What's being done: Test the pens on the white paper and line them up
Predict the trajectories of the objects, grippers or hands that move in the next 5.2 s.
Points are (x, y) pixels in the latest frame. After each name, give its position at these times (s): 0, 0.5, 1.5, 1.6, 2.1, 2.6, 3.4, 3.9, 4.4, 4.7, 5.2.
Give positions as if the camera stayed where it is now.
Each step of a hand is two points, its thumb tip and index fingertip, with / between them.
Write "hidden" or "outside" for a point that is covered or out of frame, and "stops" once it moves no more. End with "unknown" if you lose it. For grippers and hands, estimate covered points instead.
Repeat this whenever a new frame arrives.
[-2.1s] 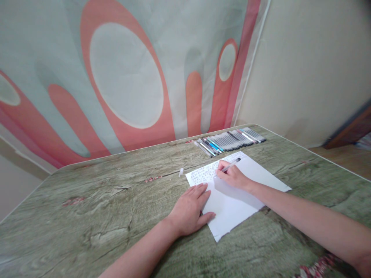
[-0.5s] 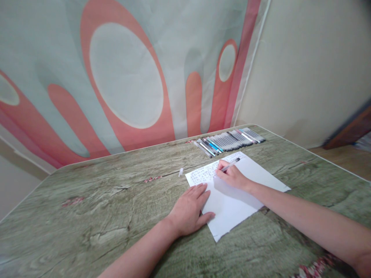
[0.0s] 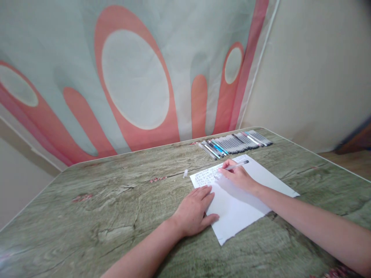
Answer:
clear pen with black end: (235, 166) (218, 164) (214, 167) (214, 167) (214, 167) (210, 182) (210, 182) (210, 182) (210, 182) (210, 182) (214, 170)
left hand: (218, 220)/(217, 196) (188, 175)/(188, 173) (176, 181)/(175, 181) (176, 181)/(175, 182) (185, 163)/(187, 166) (190, 166)/(193, 168) (190, 167)/(194, 168) (190, 167)/(195, 169) (191, 166)/(195, 169) (191, 167)/(195, 169) (198, 174)/(198, 164)
right hand: (222, 170)/(224, 171) (214, 161)/(207, 164) (212, 165)/(210, 167) (212, 165)/(210, 168) (213, 171)/(209, 167) (210, 187)/(203, 182) (210, 186)/(203, 181) (210, 186)/(202, 181) (210, 186)/(203, 181) (210, 186)/(202, 181) (212, 178)/(205, 173)

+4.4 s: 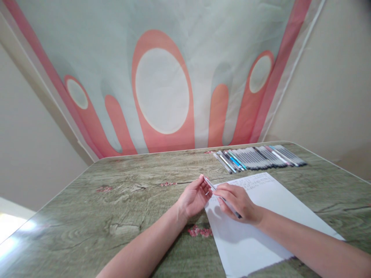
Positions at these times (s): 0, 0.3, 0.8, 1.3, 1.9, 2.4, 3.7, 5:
clear pen with black end: (222, 198) (222, 198) (227, 184) (225, 185) (223, 187) (225, 185) (227, 184) (229, 184)
left hand: (203, 176)/(207, 180) (203, 177)/(207, 179) (210, 185)/(210, 175) (219, 193)/(215, 178) (215, 190)/(212, 177) (216, 188)/(216, 179) (218, 187)/(217, 190) (217, 187)/(217, 191)
right hand: (222, 202)/(214, 195) (222, 201)/(213, 195) (224, 193)/(217, 186) (221, 194)/(216, 189) (218, 195)/(216, 192) (220, 192)/(218, 189) (222, 191)/(218, 187) (221, 190)/(220, 185)

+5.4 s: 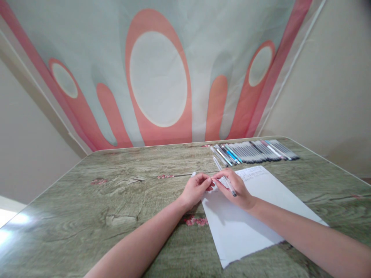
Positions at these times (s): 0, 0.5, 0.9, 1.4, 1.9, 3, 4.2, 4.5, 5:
clear pen with black end: (224, 176) (226, 173) (226, 173) (226, 174) (220, 183) (220, 185) (221, 178) (220, 178) (214, 184)
translucent pen cap: (193, 175) (193, 175) (193, 175) (193, 175) (193, 175) (193, 175) (193, 175) (192, 173) (190, 167)
left hand: (214, 179)/(213, 183) (214, 195)/(215, 197) (216, 203)/(216, 204) (203, 170)/(204, 175) (197, 169)/(201, 170) (198, 168)/(201, 171) (195, 170)/(194, 171) (195, 175)/(193, 172) (191, 165)/(191, 161)
right hand: (217, 182)/(216, 178) (220, 177)/(219, 173) (220, 178)/(219, 173) (222, 178)/(215, 170) (218, 186)/(210, 175) (218, 188)/(208, 178) (219, 183)/(213, 174) (218, 183)/(211, 175) (215, 190)/(206, 180)

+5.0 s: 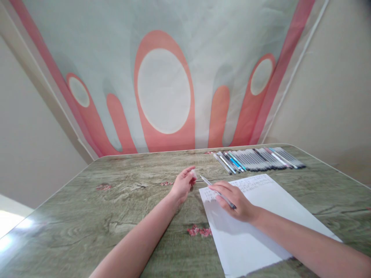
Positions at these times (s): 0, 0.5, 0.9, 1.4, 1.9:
clear pen with black end: (218, 192) (217, 192) (220, 194) (222, 198) (215, 172)
translucent pen cap: (194, 174) (199, 176) (203, 177) (206, 178) (211, 165)
left hand: (195, 172)/(195, 168) (200, 175)/(200, 173) (211, 181)/(205, 174) (211, 181)/(207, 172) (204, 177)/(201, 174)
right hand: (220, 199)/(210, 188) (218, 199)/(208, 189) (220, 198)/(209, 189) (220, 199)/(209, 190) (218, 178)/(215, 176)

